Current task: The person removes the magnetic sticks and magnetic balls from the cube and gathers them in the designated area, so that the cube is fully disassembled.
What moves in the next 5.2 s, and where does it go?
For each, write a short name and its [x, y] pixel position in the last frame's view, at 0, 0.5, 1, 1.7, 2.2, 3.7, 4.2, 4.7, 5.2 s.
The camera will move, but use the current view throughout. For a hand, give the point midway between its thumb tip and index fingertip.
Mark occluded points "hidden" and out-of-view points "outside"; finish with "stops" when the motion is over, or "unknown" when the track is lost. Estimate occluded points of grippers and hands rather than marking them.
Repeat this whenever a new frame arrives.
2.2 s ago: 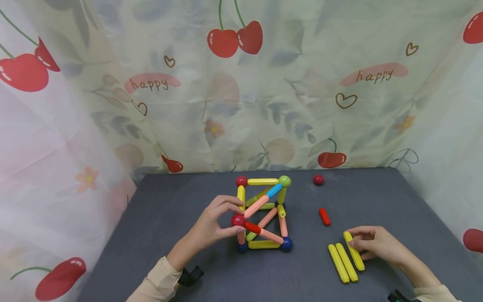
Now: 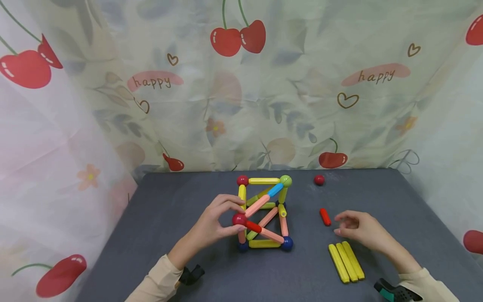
long yellow magnetic stick: [282, 211] [282, 211] [282, 211] [285, 210] [285, 205] [331, 217] [350, 230] [358, 243] [361, 257]
right hand: [329, 224] [291, 206] [280, 209] [282, 207] [283, 206] [323, 205] [341, 216] [349, 229] [350, 242]

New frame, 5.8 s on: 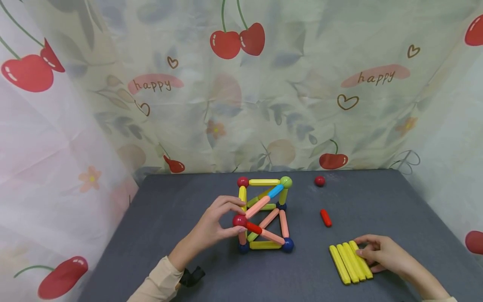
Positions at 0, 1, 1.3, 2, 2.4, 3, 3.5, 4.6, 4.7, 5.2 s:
long pink magnetic stick: [257, 206] [257, 206] [257, 206] [257, 206] [255, 209] [255, 210] [254, 211] [258, 205] [258, 204] [271, 203]
right hand: [350, 243] [350, 242] [339, 221] [270, 198] [257, 208] [249, 212] [249, 212] [256, 206] [257, 205] [266, 205]

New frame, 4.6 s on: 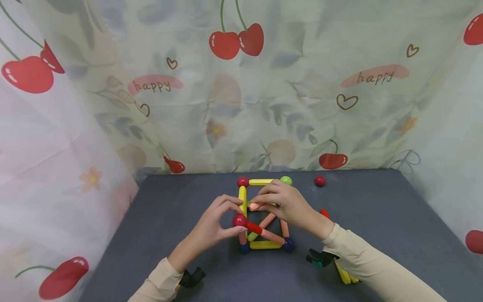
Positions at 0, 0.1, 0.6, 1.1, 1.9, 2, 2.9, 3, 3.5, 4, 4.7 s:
long pink magnetic stick: [257, 205] [258, 205] [270, 203] [303, 207] [358, 238] [361, 240] [368, 259] [368, 259] [367, 260] [367, 260] [365, 256]
right hand: [255, 206] [256, 205] [266, 205] [296, 204] [346, 222] [349, 225] [356, 241] [356, 242] [354, 242] [354, 243] [307, 203]

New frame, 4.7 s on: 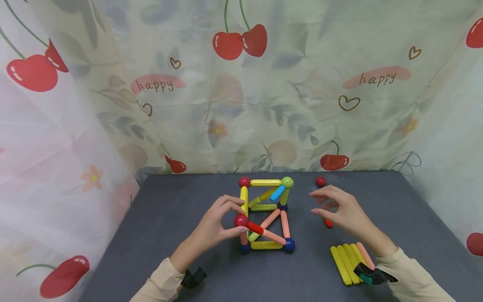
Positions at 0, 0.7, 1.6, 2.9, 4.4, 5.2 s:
short blue magnetic stick: [278, 193] [277, 195] [274, 194] [332, 203] [334, 218] [334, 219]
right hand: [309, 203] [274, 194] [271, 196] [325, 196] [327, 210] [328, 209]

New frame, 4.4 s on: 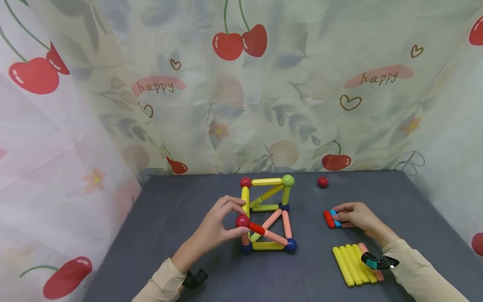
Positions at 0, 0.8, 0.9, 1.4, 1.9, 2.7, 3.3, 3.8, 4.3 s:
short red magnetic stick: [257, 228] [257, 228] [257, 228] [257, 228] [255, 227] [255, 227] [256, 219] [260, 216] [296, 209]
right hand: [329, 211] [329, 210] [330, 209] [306, 195] [253, 219] [249, 223] [251, 217] [256, 212] [289, 200]

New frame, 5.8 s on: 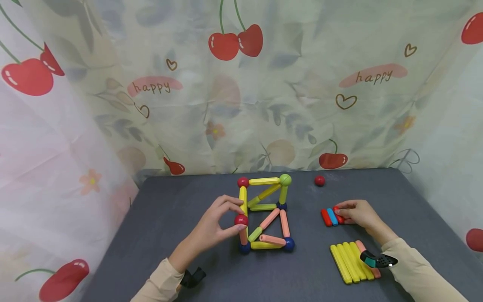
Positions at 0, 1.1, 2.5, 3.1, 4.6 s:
long pink magnetic stick: [272, 240] [273, 239] [281, 232] [354, 229] [374, 257]
left hand: [245, 218] [245, 218] [245, 218] [245, 218] [238, 197]
right hand: [331, 207] [276, 228] [276, 227] [345, 218] [362, 235]

